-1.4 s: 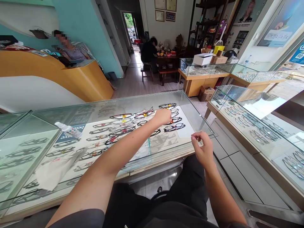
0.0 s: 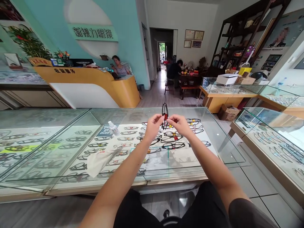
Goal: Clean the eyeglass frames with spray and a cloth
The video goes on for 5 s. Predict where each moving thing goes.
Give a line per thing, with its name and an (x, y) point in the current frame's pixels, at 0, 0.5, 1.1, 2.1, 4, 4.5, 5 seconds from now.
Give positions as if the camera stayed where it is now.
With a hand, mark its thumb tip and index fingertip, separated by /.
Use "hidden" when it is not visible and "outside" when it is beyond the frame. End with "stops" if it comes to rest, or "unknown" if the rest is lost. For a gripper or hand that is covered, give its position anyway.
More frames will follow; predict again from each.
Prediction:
black eyeglasses with orange-red tag: (165, 117) (165, 120) (165, 121) (153, 116) (177, 116) (177, 124) (180, 132)
small spray bottle: (114, 129) (114, 129) (114, 129) (114, 129) hidden (147, 125) (169, 124)
left hand: (165, 117)/(165, 118) (164, 121)/(164, 122) (165, 121)/(165, 123) (154, 116)/(153, 119) unknown
right hand: (166, 120)/(169, 123) (173, 120)/(172, 121) (180, 116)/(181, 111) (174, 122)/(172, 124) (176, 121)/(173, 119) (179, 127)/(172, 129) (181, 135)/(176, 139)

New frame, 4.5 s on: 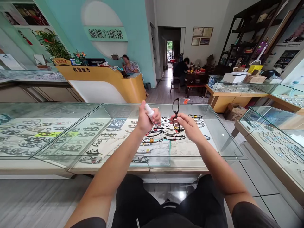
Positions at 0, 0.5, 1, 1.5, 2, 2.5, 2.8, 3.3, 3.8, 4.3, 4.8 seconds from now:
black eyeglasses with orange-red tag: (176, 115) (179, 121) (178, 121) (181, 117) (183, 118) (186, 120) (183, 120) (181, 121) (180, 122) (179, 123) (179, 127)
small spray bottle: (150, 113) (168, 114) (168, 114) (168, 124) (155, 112) (122, 113) (121, 115) (124, 116) stops
beige cleaning cloth: (107, 146) (107, 146) (107, 146) (107, 146) (107, 146) (107, 146) (107, 146) (107, 146) (107, 146) (114, 138) (138, 134)
left hand: (139, 97)/(152, 117) (174, 108)/(170, 119) (173, 109)/(168, 119) (174, 121)/(167, 130) (156, 106)/(158, 114) (129, 116)/(125, 113) (126, 120)/(123, 117) (130, 122)/(126, 119) (125, 138)/(120, 135) (120, 124)/(119, 127) (142, 123)/(138, 121)
right hand: (177, 117)/(172, 119) (178, 123)/(175, 127) (179, 123)/(174, 126) (182, 118)/(177, 119) (184, 117)/(178, 118) (187, 119)/(182, 120) (184, 120)/(179, 121) (181, 121)/(176, 121) (180, 121)/(176, 122) (179, 124)/(175, 124) (180, 127)/(175, 129)

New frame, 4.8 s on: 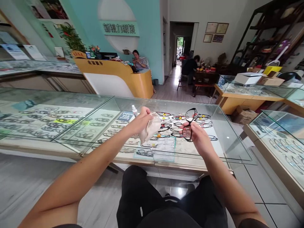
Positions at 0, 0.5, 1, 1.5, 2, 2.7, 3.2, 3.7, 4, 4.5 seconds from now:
black eyeglasses with orange-red tag: (190, 124) (190, 128) (191, 129) (192, 125) (192, 125) (193, 125) (196, 125) (182, 131) stops
beige cleaning cloth: (151, 127) (172, 126) (178, 134) (183, 131) (178, 128) (178, 128) (174, 127) stops
left hand: (153, 117)/(149, 115) (169, 116)/(169, 121) (179, 118)/(173, 121) (184, 124)/(181, 121) (180, 119)/(174, 121) (176, 118)/(170, 120) (173, 119)/(166, 120) (175, 117)/(170, 119) (169, 123)/(178, 115) (175, 126)/(179, 114)
right hand: (191, 125)/(185, 126) (192, 128)/(185, 130) (193, 130)/(185, 131) (195, 127)/(187, 128) (196, 123)/(188, 125) (197, 124)/(190, 127) (199, 124)/(192, 125) (184, 132)/(179, 135) (185, 132)/(178, 136) (183, 135)/(176, 138)

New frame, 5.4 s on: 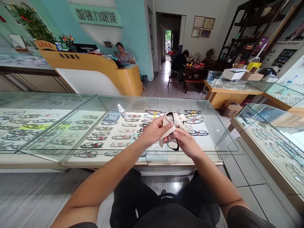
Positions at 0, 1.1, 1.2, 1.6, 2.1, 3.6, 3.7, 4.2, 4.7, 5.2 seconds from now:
black eyeglasses with orange-red tag: (172, 131) (173, 128) (174, 130) (174, 130) (175, 128) (178, 120) (178, 118) (180, 100) (180, 88) (179, 91)
beige cleaning cloth: (169, 127) (169, 126) (168, 127) (166, 128) (169, 123) (172, 117) (172, 115) (176, 96) (175, 83) (173, 88)
left hand: (175, 123)/(170, 126) (176, 124)/(170, 128) (175, 125)/(170, 131) (176, 130)/(171, 129) (170, 118)/(169, 127) (172, 110)/(172, 120) (173, 113)/(173, 115) (180, 90)/(175, 95) (181, 87)/(177, 82) (174, 80)/(173, 88)
right hand: (173, 132)/(165, 135) (170, 129)/(169, 140) (174, 128)/(170, 140) (172, 130)/(168, 141) (175, 126)/(169, 137) (178, 118)/(174, 129) (179, 115)/(174, 125) (179, 98)/(176, 111) (180, 87)/(176, 97) (178, 90)/(175, 101)

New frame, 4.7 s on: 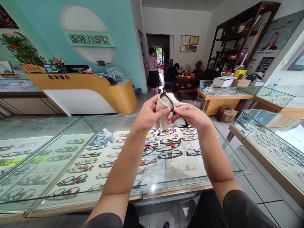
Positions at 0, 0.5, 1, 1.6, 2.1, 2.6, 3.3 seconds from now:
black eyeglasses with orange-red tag: (173, 111) (172, 114) (166, 114) (164, 115) (167, 111) (166, 112) (164, 114)
beige cleaning cloth: (166, 106) (165, 111) (162, 108) (158, 110) (161, 109) (158, 111) (157, 109)
left hand: (173, 111)/(169, 104) (165, 103)/(165, 110) (163, 101)/(161, 108) (164, 102)/(160, 107) (166, 106)/(163, 109) (159, 101)/(160, 109) (161, 100)/(160, 108)
right hand: (173, 110)/(169, 121) (170, 113)/(168, 126) (164, 111)/(162, 122) (163, 111)/(161, 123) (167, 108)/(164, 119) (165, 110)/(163, 122) (164, 111)/(162, 124)

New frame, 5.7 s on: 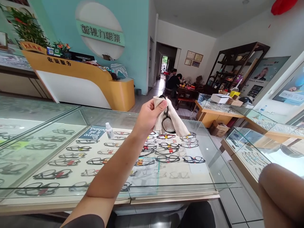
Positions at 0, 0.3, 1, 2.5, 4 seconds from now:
black eyeglasses with orange-red tag: (167, 116) (172, 121) (172, 116) (184, 109) (184, 110)
beige cleaning cloth: (169, 117) (173, 121) (168, 112) (178, 124) (179, 125)
left hand: (169, 101)/(166, 104) (174, 108)/(171, 110) (175, 107)/(171, 109) (183, 114)/(179, 124) (187, 120)/(181, 122)

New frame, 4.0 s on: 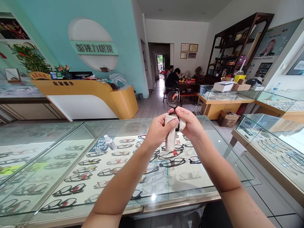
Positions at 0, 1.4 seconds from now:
left hand: (180, 121)/(175, 123) (175, 119)/(176, 110)

